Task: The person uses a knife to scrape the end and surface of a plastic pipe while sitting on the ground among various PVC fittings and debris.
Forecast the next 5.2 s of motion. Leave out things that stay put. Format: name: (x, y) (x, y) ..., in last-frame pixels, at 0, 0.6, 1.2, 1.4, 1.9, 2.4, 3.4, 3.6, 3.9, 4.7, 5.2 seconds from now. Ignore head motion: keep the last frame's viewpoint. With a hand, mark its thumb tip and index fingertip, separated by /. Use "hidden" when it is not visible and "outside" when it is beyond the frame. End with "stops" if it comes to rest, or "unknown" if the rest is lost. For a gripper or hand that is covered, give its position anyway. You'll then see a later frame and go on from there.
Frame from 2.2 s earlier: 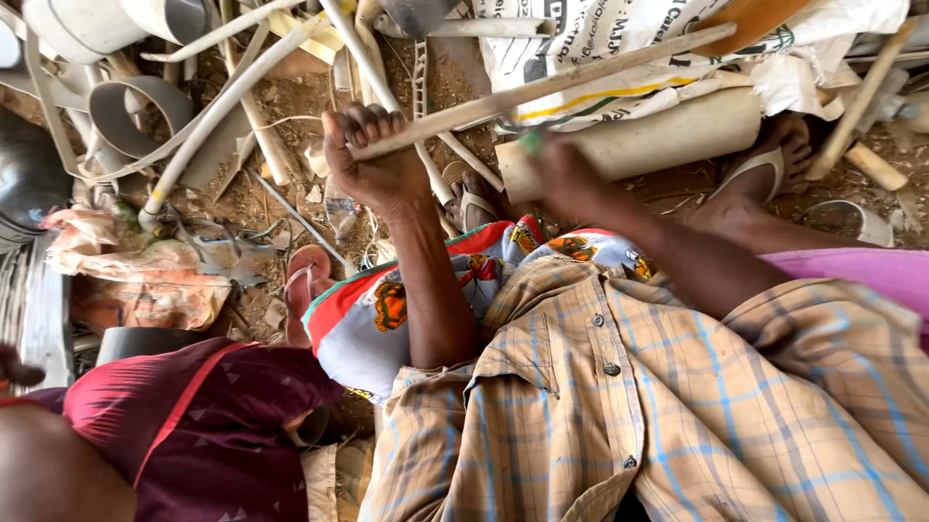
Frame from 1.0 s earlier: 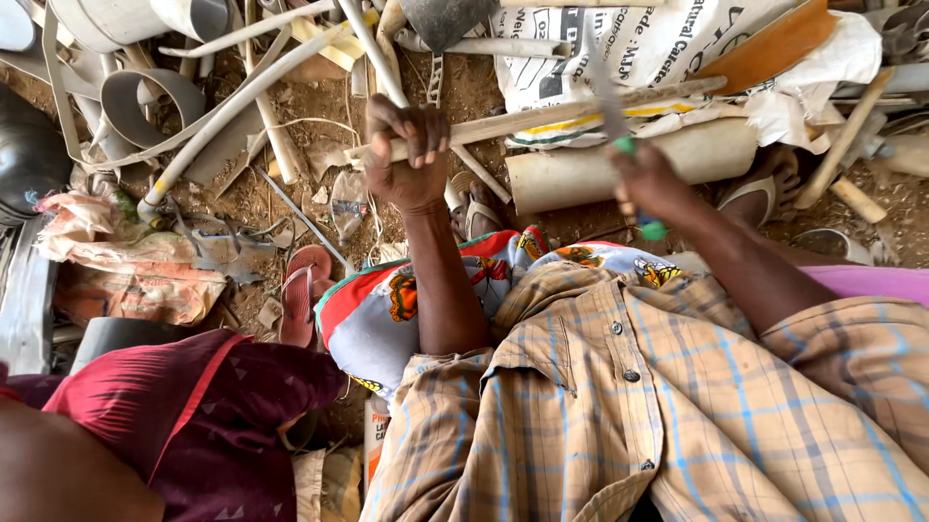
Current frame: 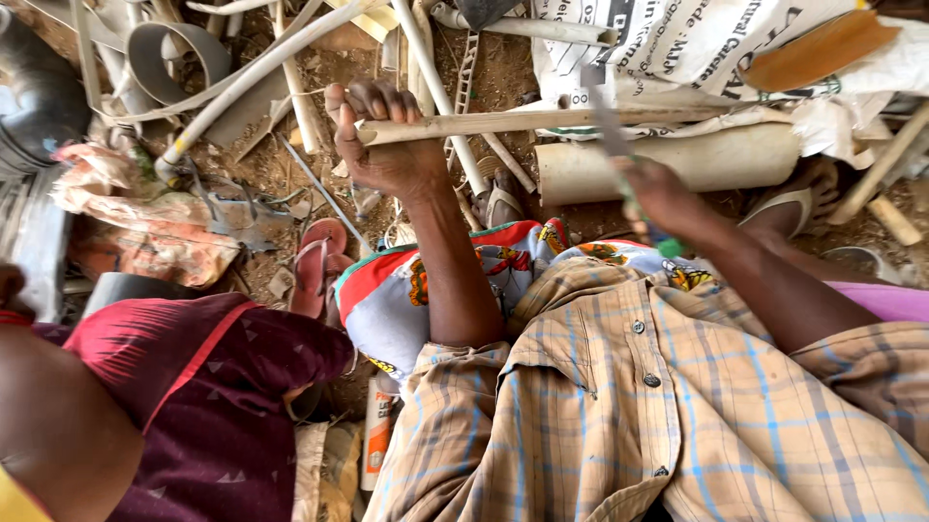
long thin beige plastic pipe: (540, 119) (537, 132) (555, 126) (565, 131) (570, 131) (574, 132) (576, 135) (573, 139) (581, 142) (575, 143) (571, 145)
green-handled knife: (615, 145) (607, 145) (598, 145) (507, 159) (511, 168) (508, 165) (535, 165) (580, 170) (549, 179) (599, 168) (610, 168)
left hand: (343, 107)/(341, 85) (376, 116)/(384, 105) (373, 107)/(387, 107) (375, 116)/(389, 114) (378, 116)/(394, 119) (389, 117)/(406, 120) (390, 123)/(416, 128) (376, 141)/(413, 141) (396, 144)/(415, 128) (368, 140)/(412, 128) (364, 122)/(409, 124)
right hand: (609, 163)/(604, 176) (596, 163)/(594, 179) (586, 169)/(588, 174) (525, 187)/(532, 188) (529, 195)/(532, 189) (532, 191)/(533, 195) (552, 192)/(554, 205) (591, 193)/(581, 204) (570, 206)/(566, 212) (596, 186)/(593, 197) (599, 193)/(597, 198)

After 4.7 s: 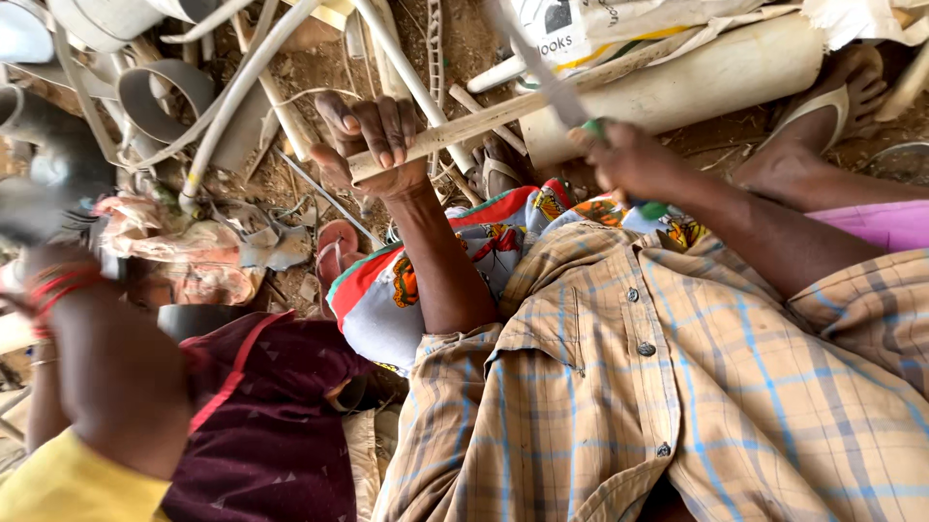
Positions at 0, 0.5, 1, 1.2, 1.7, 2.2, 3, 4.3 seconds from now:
green-handled knife: (575, 116) (589, 112) (603, 108) (588, 115) (550, 137) (548, 138) (595, 122) (592, 117)
left hand: (307, 154)/(348, 131) (300, 136)/(344, 126) (292, 138)/(345, 131) (292, 146)/(346, 133) (301, 164)/(349, 136) (313, 171)/(360, 138) (328, 167)/(374, 133) (279, 147)/(336, 132)
right hand: (573, 138)/(576, 148) (581, 143)/(583, 147) (599, 136)/(599, 137) (588, 153)/(588, 162) (556, 162)/(563, 171) (550, 163)/(557, 182) (591, 138)/(617, 168) (597, 143)/(604, 154)

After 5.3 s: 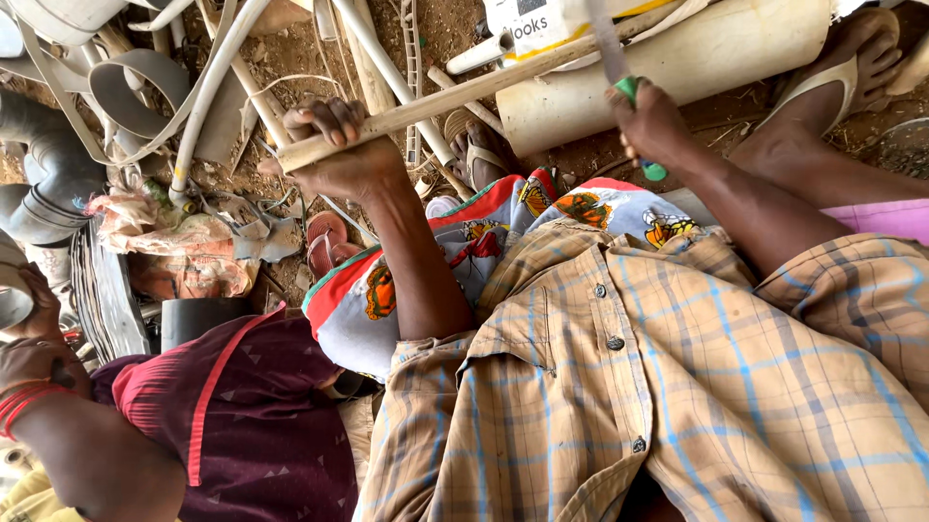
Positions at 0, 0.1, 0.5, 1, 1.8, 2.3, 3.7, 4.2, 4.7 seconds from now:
long thin beige plastic pipe: (479, 87) (476, 86) (459, 76) (452, 74) (472, 74) (457, 68) (462, 77) stops
green-handled knife: (617, 73) (584, 85) (594, 70) (539, 92) (593, 61) (632, 52) (629, 61) (638, 60) (614, 63)
left hand: (257, 168)/(311, 128) (266, 151)/(317, 119) (373, 95)/(378, 59) (404, 76)/(409, 66) (422, 86)/(417, 63) (425, 77)/(423, 64) (423, 82)/(421, 73) (417, 85)/(411, 81) (413, 82)/(409, 80)
right hand: (589, 104)/(593, 107) (572, 114)/(578, 116) (572, 106)/(575, 112) (546, 121)/(552, 123) (569, 99)/(580, 104) (592, 80)/(599, 91) (597, 85)/(608, 97) (611, 88)/(618, 96) (596, 94)/(606, 105)

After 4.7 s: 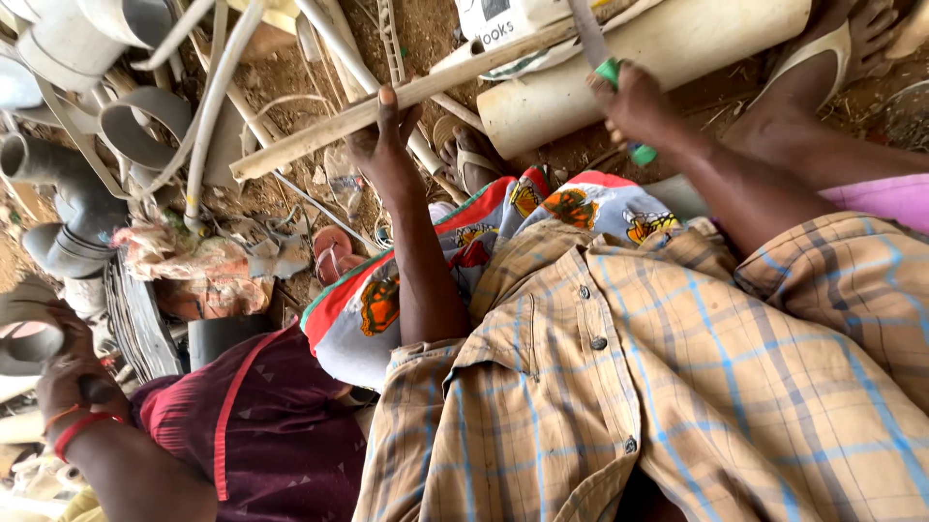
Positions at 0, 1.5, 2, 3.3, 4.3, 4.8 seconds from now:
long thin beige plastic pipe: (436, 83) (430, 81) (432, 83) (435, 95) (444, 96) (442, 103)
green-handled knife: (595, 51) (566, 66) (534, 89) (574, 63) (579, 68) (532, 87)
left hand: (388, 94)/(385, 91) (385, 96)/(387, 82) (389, 97)/(389, 86) (394, 106)/(397, 104) (388, 109)/(394, 114) (397, 123)/(394, 114)
right hand: (579, 85)/(591, 94) (567, 101)/(578, 97) (553, 118)/(560, 109) (559, 93)/(574, 103) (567, 95)/(575, 95) (540, 109)/(557, 110)

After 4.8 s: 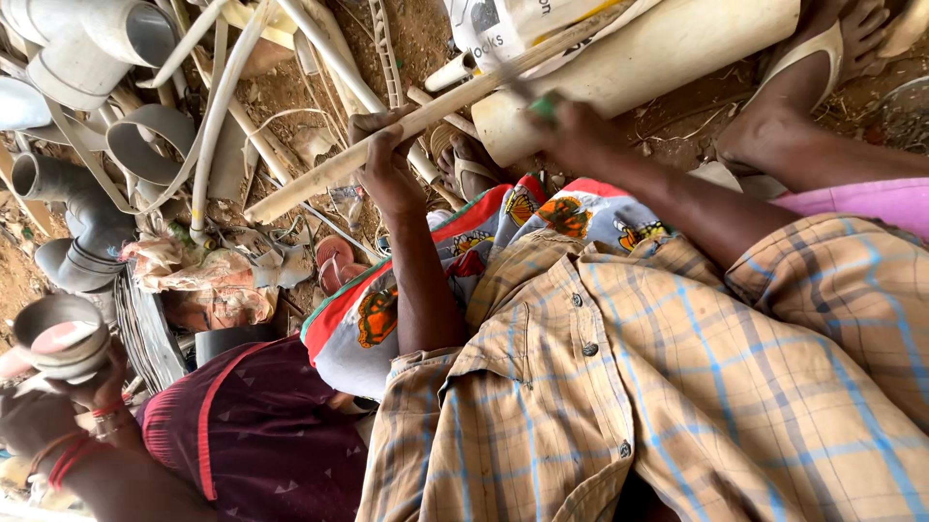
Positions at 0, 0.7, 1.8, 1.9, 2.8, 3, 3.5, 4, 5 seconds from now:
long thin beige plastic pipe: (436, 110) (444, 105) (441, 109) (442, 115) (447, 114) (454, 121) (449, 120) (436, 118) (432, 129)
green-handled knife: (525, 91) (580, 71) (587, 53) (575, 68) (612, 44) (527, 96) (533, 82) (513, 100) (485, 135)
left hand: (392, 131)/(388, 122) (386, 129)/(384, 118) (397, 134)/(394, 119) (400, 136)/(398, 120) (413, 149)/(411, 136) (406, 143)/(420, 142) (420, 136)/(421, 137) (364, 119)/(378, 97) (373, 127)/(393, 131)
right hand: (533, 113)/(550, 113) (564, 98)/(580, 99) (573, 86)/(589, 99) (561, 91)/(576, 101) (595, 75)/(602, 79) (541, 114)/(556, 117) (543, 103)/(560, 103) (529, 117)/(542, 118) (505, 153)/(523, 147)

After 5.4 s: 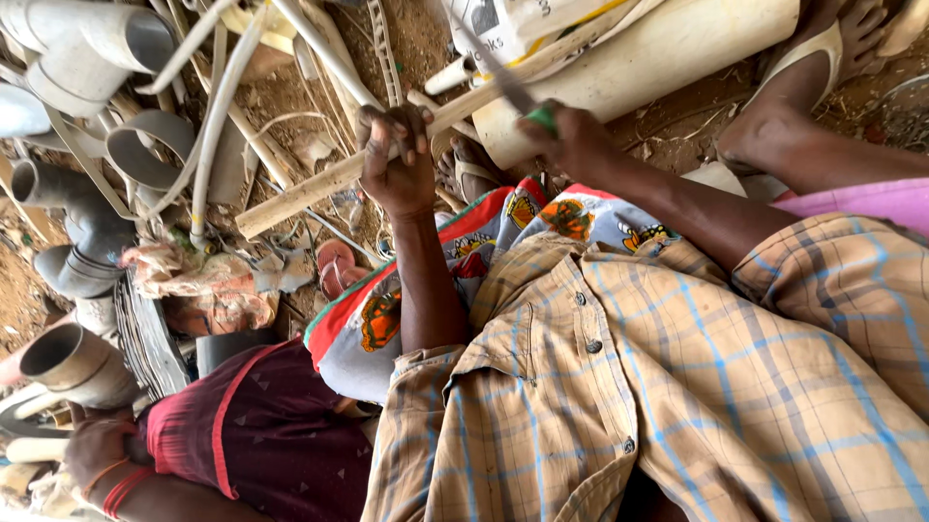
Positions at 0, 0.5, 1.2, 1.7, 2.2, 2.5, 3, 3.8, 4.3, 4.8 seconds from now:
long thin beige plastic pipe: (428, 126) (432, 116) (440, 119) (454, 126) (431, 125) (426, 128) (439, 125) (442, 125) (430, 121) (428, 125)
green-handled knife: (523, 101) (541, 105) (547, 100) (613, 73) (577, 77) (515, 110) (564, 73) (532, 90) (546, 69) (561, 67)
left hand: (377, 128)/(392, 132) (330, 133)/(341, 129) (287, 159)/(322, 165) (314, 156)/(347, 167) (329, 144)/(362, 152) (339, 151)/(365, 157) (355, 142)/(373, 155) (392, 154)/(394, 155) (329, 132)/(355, 131) (346, 137)/(367, 143)
right hand: (520, 131)/(535, 135) (537, 133)/(547, 130) (539, 128)/(555, 129) (582, 103)/(595, 115) (566, 105)/(575, 112) (514, 141)/(529, 145) (554, 106)/(567, 120) (541, 114)/(569, 136) (540, 101)/(560, 112) (561, 82)/(584, 109)

